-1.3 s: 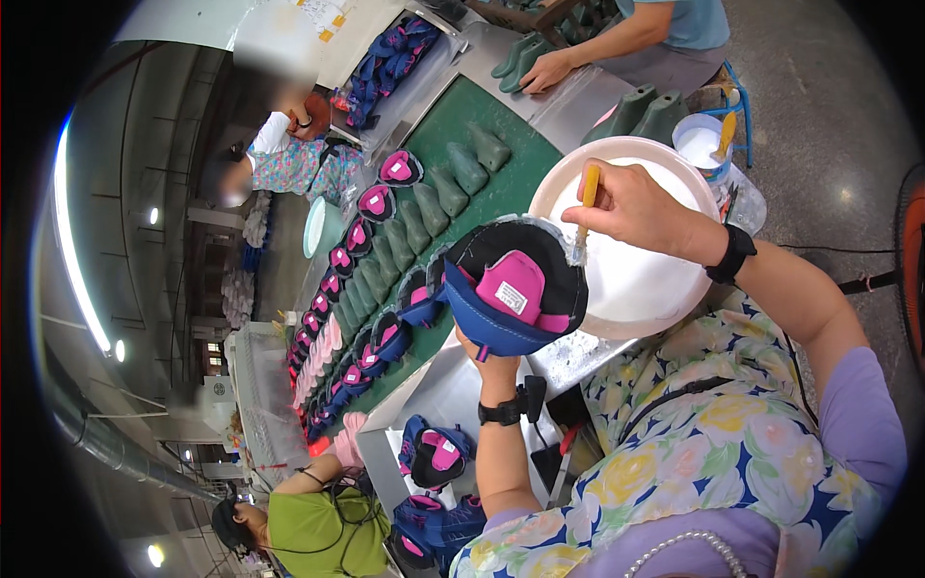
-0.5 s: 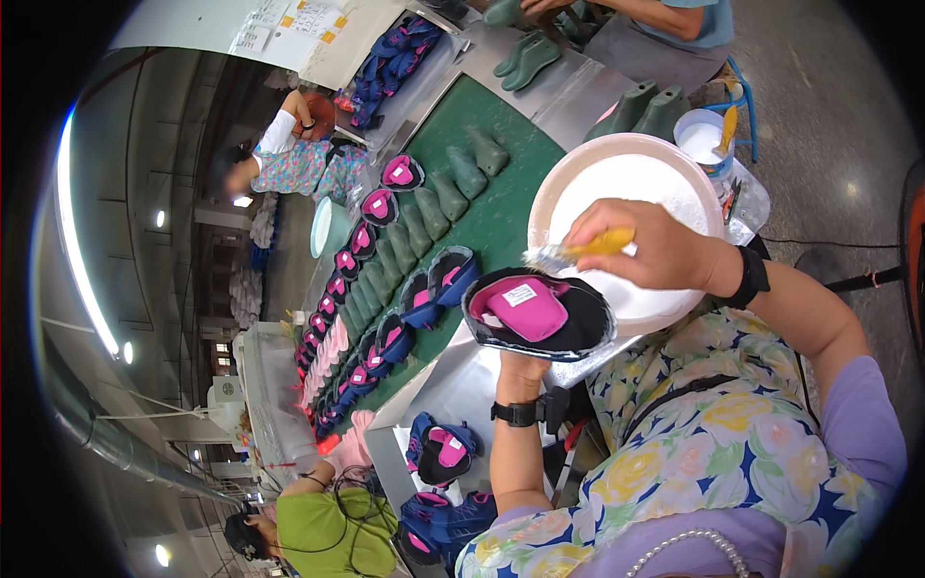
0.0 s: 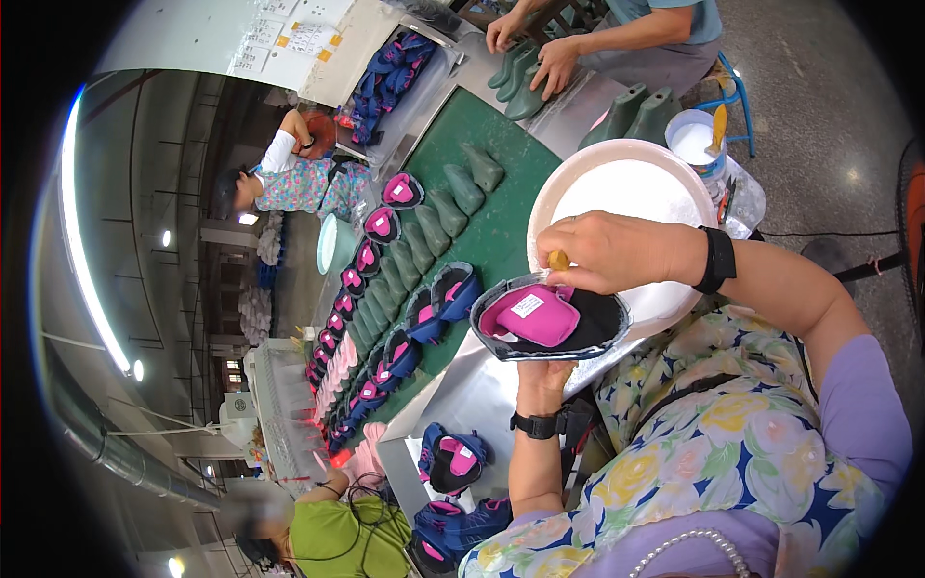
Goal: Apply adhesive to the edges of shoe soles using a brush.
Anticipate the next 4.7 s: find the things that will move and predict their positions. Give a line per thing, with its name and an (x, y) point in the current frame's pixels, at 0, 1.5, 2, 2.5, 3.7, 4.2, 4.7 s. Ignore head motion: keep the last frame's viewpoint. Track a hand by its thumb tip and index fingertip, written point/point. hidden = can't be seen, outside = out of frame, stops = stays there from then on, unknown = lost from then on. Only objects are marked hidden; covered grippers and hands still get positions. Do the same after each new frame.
yellow-handled glue brush: (558, 266) (592, 266) (599, 278) (665, 222) (622, 267) (636, 252) (631, 248)
navy and pink shoe upper: (548, 316) (506, 314) (480, 314) (478, 259) (448, 284) stops
navy and pink shoe upper: hidden hidden hidden hidden (493, 381) (514, 376) (526, 394)
left hand: (530, 306)/(554, 293) (486, 329)/(466, 319) (480, 334)/(460, 331) (480, 272)/(473, 267) (460, 385)/(455, 381) (505, 375)/(508, 402) (534, 394)/(513, 382)
right hand: (555, 284)/(556, 262) (592, 284)/(594, 266) (598, 287)/(606, 274) (667, 215)/(670, 205) (619, 261)/(621, 249) (633, 245)/(638, 235) (625, 250)/(631, 237)

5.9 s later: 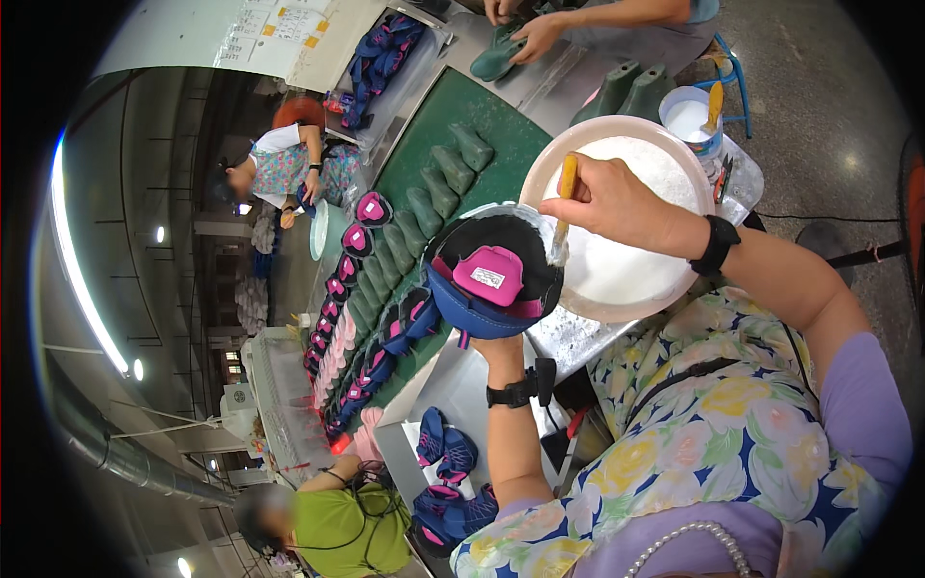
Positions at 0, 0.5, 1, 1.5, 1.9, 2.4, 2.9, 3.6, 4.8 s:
yellow-handled glue brush: (564, 207) (557, 240) (532, 302) (560, 221) (561, 236) (576, 277) (606, 222) (666, 185) (643, 210)
navy and pink shoe upper: (493, 273) (481, 278) (553, 330) (557, 307) (541, 309) (469, 303) (450, 289) (427, 272) (427, 272)
navy and pink shoe upper: hidden hidden hidden hidden hidden hidden (431, 436) (431, 436) (486, 424)
left hand: (494, 293)/(457, 276) (478, 294)/(428, 292) (528, 296)/(547, 274) (515, 297)/(512, 273) (500, 307)/(468, 280) (487, 320)/(443, 312) (456, 310)/(455, 301) (428, 365)/(407, 366) (446, 431)/(447, 399)
right hand: (547, 215)/(572, 195) (543, 247)/(562, 230) (548, 328)/(538, 309) (554, 238)/(560, 220) (558, 251)/(557, 232) (576, 294)/(571, 275) (607, 220)/(608, 205) (660, 178)/(659, 179) (638, 197)/(641, 190)

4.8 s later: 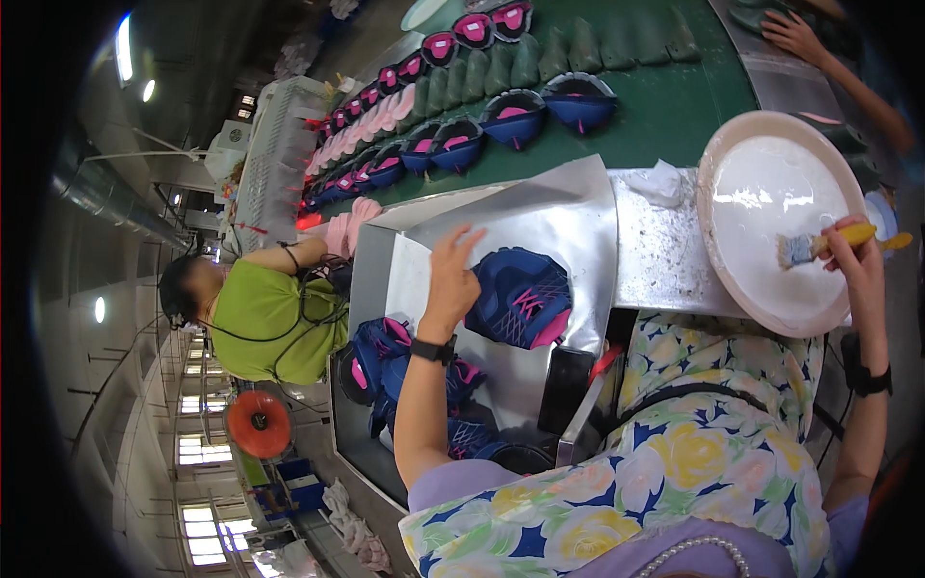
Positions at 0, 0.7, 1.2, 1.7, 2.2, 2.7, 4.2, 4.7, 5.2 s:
yellow-handled glue brush: (825, 244) (795, 230) (826, 173) (794, 203) (741, 237) (779, 224) (813, 213) (836, 254) (814, 250)
navy and pink shoe upper: (523, 296) (549, 237) (742, 193) (730, 158) (717, 269) (728, 257) (691, 175) (598, 101) (584, 102)
left hand: (465, 274)/(493, 240) (510, 225)/(508, 192) (661, 154)/(664, 116) (637, 153)/(617, 113) (676, 230)/(686, 210) (689, 251)/(700, 230) (594, 175)/(575, 143) (577, 122)/(564, 106) (571, 140)/(560, 126)
right hand: (833, 232)/(834, 229) (785, 240)/(794, 223) (815, 180)/(828, 174) (795, 189)/(793, 196) (754, 251)/(747, 233) (769, 245)/(776, 227) (808, 224)/(816, 214) (838, 254)/(844, 246) (819, 248)/(824, 236)

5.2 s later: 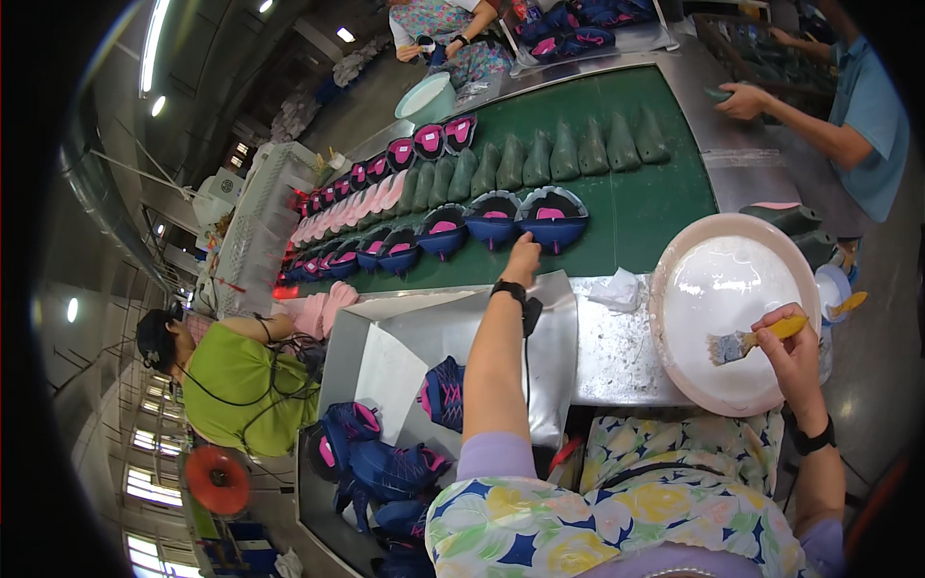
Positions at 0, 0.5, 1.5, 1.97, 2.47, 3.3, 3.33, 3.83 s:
yellow-handled glue brush: (756, 338) (803, 315) (759, 289) (748, 258) (758, 281) (761, 309) (756, 315) (706, 322)
navy and pink shoe upper: (445, 394) (445, 394) (512, 325) (649, 330) (663, 294) (616, 318) (617, 325) (628, 360)
left hand: (539, 247)/(530, 232) (423, 334)/(440, 302) (502, 330)/(496, 300) (602, 282)/(615, 267) (608, 295)/(586, 244) (572, 279)/(577, 256) (583, 290)/(590, 268) (635, 352)/(650, 330)
right hand: (761, 335)/(766, 324) (811, 303)/(810, 301) (746, 305)/(750, 287) (743, 268)/(751, 256) (755, 274)/(762, 274) (755, 318)/(766, 298) (748, 333)/(761, 311) (694, 347)/(704, 329)

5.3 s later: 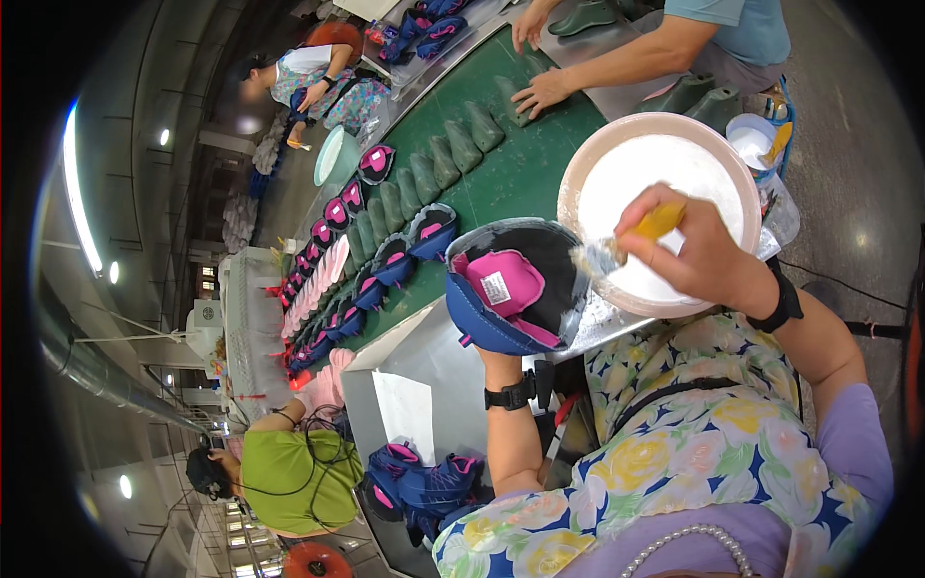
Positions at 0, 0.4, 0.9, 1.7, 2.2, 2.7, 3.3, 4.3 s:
yellow-handled glue brush: (627, 240) (613, 198) (611, 207) (716, 202) (672, 241) (693, 236) (686, 214) (631, 169)
navy and pink shoe upper: (516, 286) (545, 290) (524, 268) (434, 234) stops
navy and pink shoe upper: hidden hidden hidden (391, 474) (391, 477) (390, 464) (484, 347) (510, 307)
left hand: (468, 280)/(468, 255) (492, 270)/(496, 248) (480, 265)/(479, 246) (407, 308)/(379, 308) (434, 443)/(408, 448) (419, 464)/(405, 463) (475, 379)/(487, 371) (446, 283)/(454, 256)
right hand: (620, 252)/(628, 233) (596, 209)/(608, 188) (603, 203)/(626, 196) (718, 189)/(726, 183) (675, 234)/(683, 222) (691, 215)/(695, 210) (684, 201)/(686, 192) (629, 176)/(635, 160)

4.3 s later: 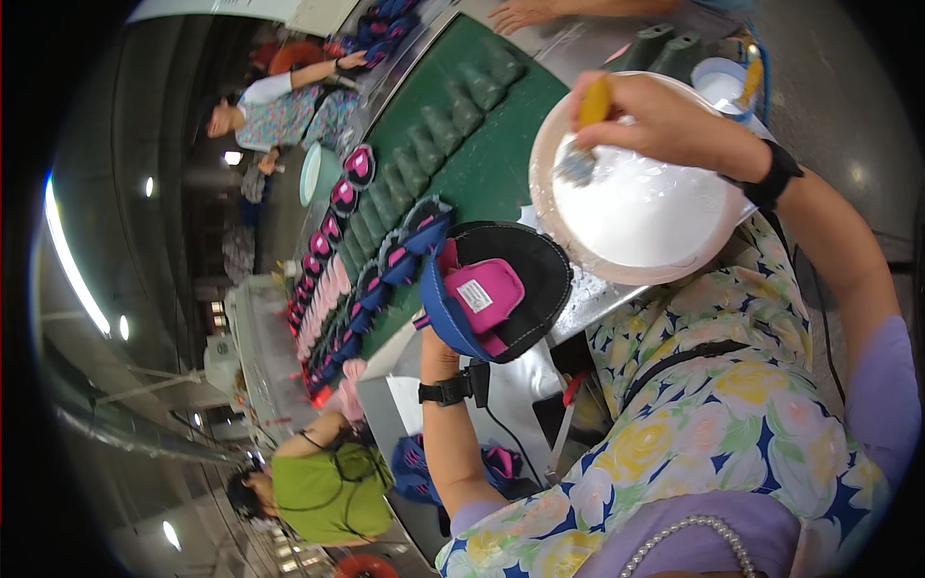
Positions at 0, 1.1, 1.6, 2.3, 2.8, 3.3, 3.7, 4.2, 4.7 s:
yellow-handled glue brush: (587, 133) (607, 159) (565, 215) (606, 183) (600, 215) (735, 135) (727, 125) (672, 155) (695, 151)
navy and pink shoe upper: (496, 290) (518, 261) (556, 277) (553, 279) (503, 267) (444, 197) (434, 193) stops
navy and pink shoe upper: (466, 480) (466, 480) (466, 480) (466, 480) (466, 480) (466, 480) (466, 480) (491, 466) (490, 404)
left hand: (433, 276)/(437, 249) (468, 246)/(471, 222) (553, 279)/(562, 253) (478, 281)/(478, 240) (461, 287)/(453, 257) (449, 215)/(440, 206) (408, 296)/(384, 303) (455, 468)/(467, 464) (421, 260)/(423, 264)
right hand: (585, 140)/(590, 123) (599, 175)/(602, 148) (565, 238)/(563, 215) (601, 208)/(600, 183) (603, 229)/(605, 208) (735, 132)/(738, 118) (729, 117)/(731, 106) (675, 153)/(673, 131) (698, 148)/(698, 129)

